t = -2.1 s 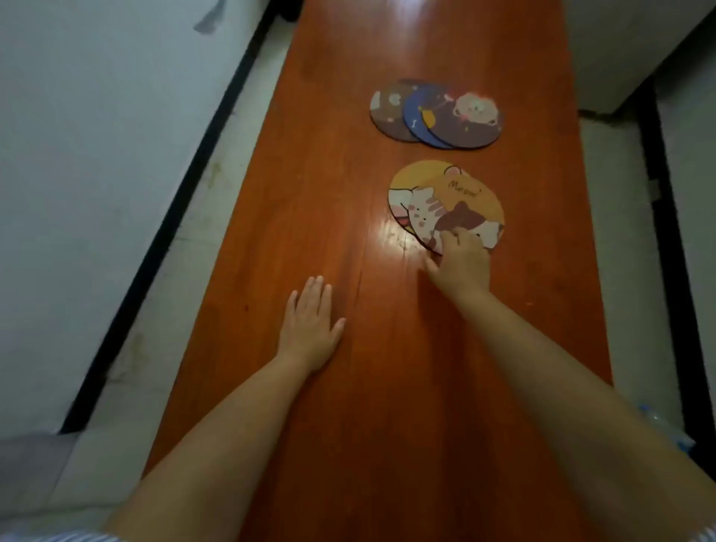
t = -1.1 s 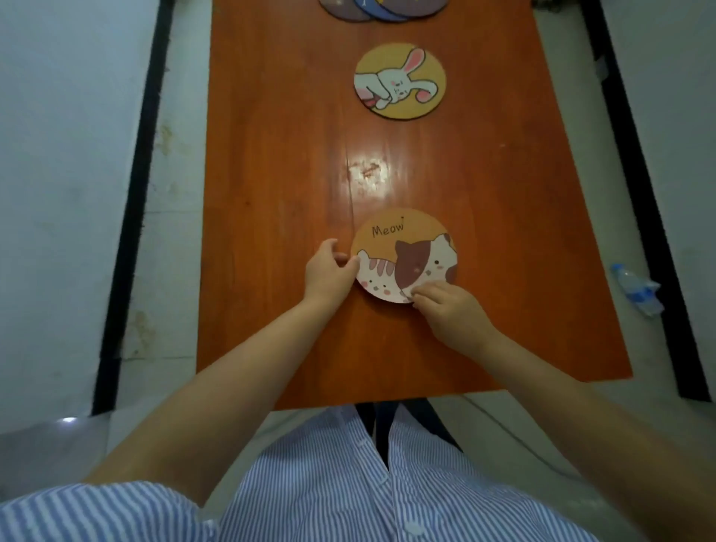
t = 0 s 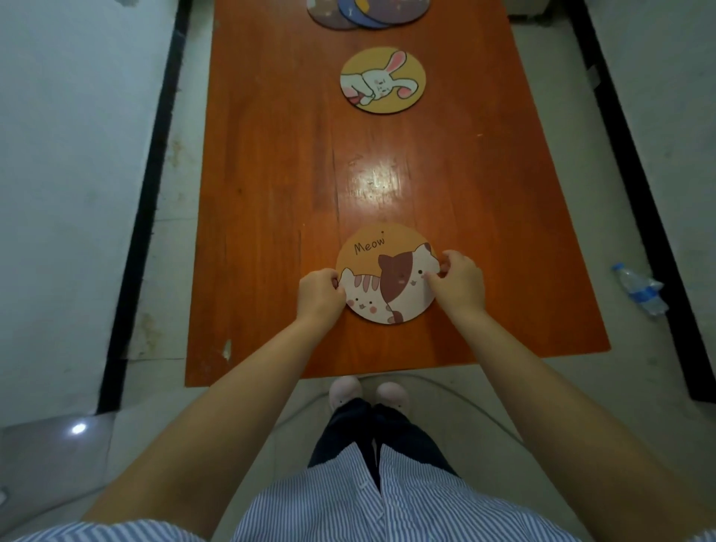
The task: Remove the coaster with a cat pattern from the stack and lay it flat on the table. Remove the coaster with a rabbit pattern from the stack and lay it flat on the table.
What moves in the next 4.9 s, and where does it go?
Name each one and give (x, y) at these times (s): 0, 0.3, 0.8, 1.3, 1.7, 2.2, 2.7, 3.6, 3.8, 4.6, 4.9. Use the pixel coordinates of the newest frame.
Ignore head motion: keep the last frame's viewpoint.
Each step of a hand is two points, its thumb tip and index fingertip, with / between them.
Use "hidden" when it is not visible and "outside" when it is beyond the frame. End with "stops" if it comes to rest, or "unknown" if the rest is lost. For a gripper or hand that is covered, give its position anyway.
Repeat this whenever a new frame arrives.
yellow rabbit coaster: (383, 79) (383, 79) (383, 79) (383, 79) (383, 79) (379, 76) (382, 80) (281, 137) (279, 134) (268, 143) (271, 135)
left hand: (339, 282)/(337, 280) (338, 284)/(339, 284) (294, 274)/(287, 274) (130, 213)/(134, 210) (175, 147)/(187, 142) (255, 81)/(267, 65) (277, 87)/(304, 68) (275, 108)/(292, 107) (264, 105)/(263, 104) (267, 115)/(273, 113) (263, 101)/(269, 101)
right hand: (427, 269)/(440, 258) (435, 274)/(436, 275) (390, 261)/(399, 249) (219, 198)/(238, 180) (245, 158)/(266, 146) (331, 97)/(347, 94) (352, 100)/(357, 103) (257, 163)/(270, 162) (292, 159)/(310, 170) (283, 179)/(292, 185) (279, 140)/(293, 144)

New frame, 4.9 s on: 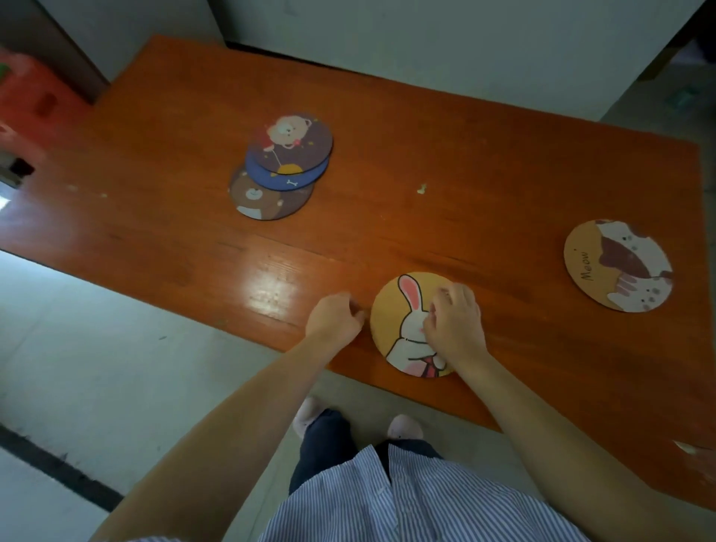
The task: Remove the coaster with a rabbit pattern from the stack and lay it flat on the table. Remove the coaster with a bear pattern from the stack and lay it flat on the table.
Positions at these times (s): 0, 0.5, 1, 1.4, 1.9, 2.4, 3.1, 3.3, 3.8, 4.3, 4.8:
purple coaster with pink bear and balloon: (291, 144) (291, 144) (290, 144) (299, 148) (226, 194) (232, 254) (229, 266) (231, 264) (236, 251) stops
blue dog coaster: (283, 180) (283, 180) (283, 180) (283, 180) (283, 180) (283, 180) (283, 180) (283, 180) (283, 180) (283, 180) (291, 153)
left hand: (362, 310)/(354, 306) (181, 255)/(186, 249) (160, 217)/(155, 192) (155, 219)/(154, 197) (151, 213)/(156, 201) (209, 230)/(217, 211) (201, 240)/(199, 242) (202, 241)/(200, 240) (206, 230)/(210, 227) (206, 232)/(207, 232) (150, 207)/(149, 195)
right hand: (433, 309)/(435, 299) (292, 248)/(299, 226) (260, 175)/(274, 166) (279, 173)/(282, 165) (237, 229)/(225, 213) (261, 279)/(275, 274) (281, 249)/(282, 247) (284, 243)/(285, 240) (289, 229)/(289, 228) (280, 247)/(281, 234) (266, 180)/(283, 170)

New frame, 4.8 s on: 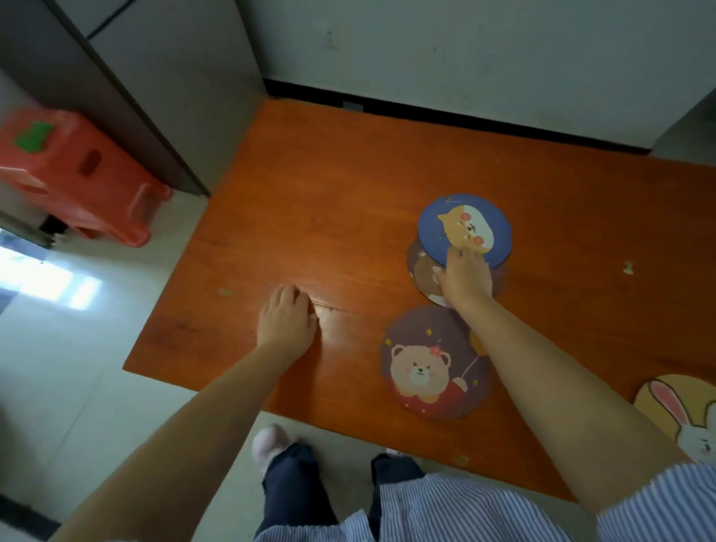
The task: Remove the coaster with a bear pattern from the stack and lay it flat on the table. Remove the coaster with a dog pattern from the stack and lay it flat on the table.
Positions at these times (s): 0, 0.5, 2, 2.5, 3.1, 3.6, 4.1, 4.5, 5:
blue dog coaster: (464, 232) (320, 241) (264, 208) (262, 213) (265, 222) stops
left hand: (313, 308)/(303, 291) (242, 311)/(246, 278) (250, 185)/(265, 182) (270, 193)/(275, 195) (279, 195)/(296, 199) (278, 192)/(293, 197) (289, 187)/(299, 188) (339, 143)/(359, 150) (351, 126)/(362, 142)
right hand: (441, 266)/(453, 252) (334, 270)/(337, 262) (292, 255)/(276, 247) (285, 251)/(292, 270) (269, 264)/(270, 271) (267, 257)/(275, 271) (286, 246)/(293, 262) (341, 174)/(360, 191) (348, 174)/(362, 196)

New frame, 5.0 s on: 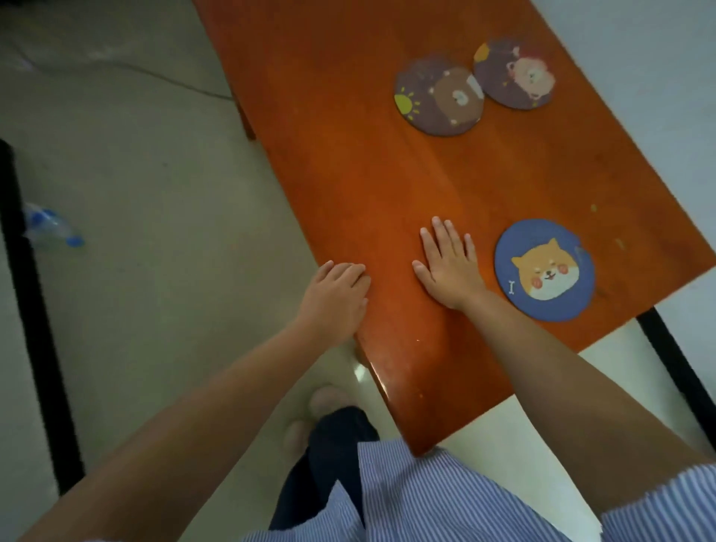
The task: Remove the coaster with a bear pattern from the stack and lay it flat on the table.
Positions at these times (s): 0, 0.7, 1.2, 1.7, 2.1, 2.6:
brown bear coaster with sun: (439, 96) (439, 96) (436, 89) (337, 92) (331, 89) (294, 47)
left hand: (366, 293)/(370, 269) (338, 134)/(340, 122) (310, 64)/(322, 69) (283, 32)/(286, 45) (305, 64)/(304, 65) (305, 10)/(311, 15)
right hand: (414, 259)/(424, 225) (404, 159)/(417, 156) (410, 121)/(415, 117) (356, 73)/(366, 77) (371, 100)/(368, 102) (316, 89)/(309, 69)

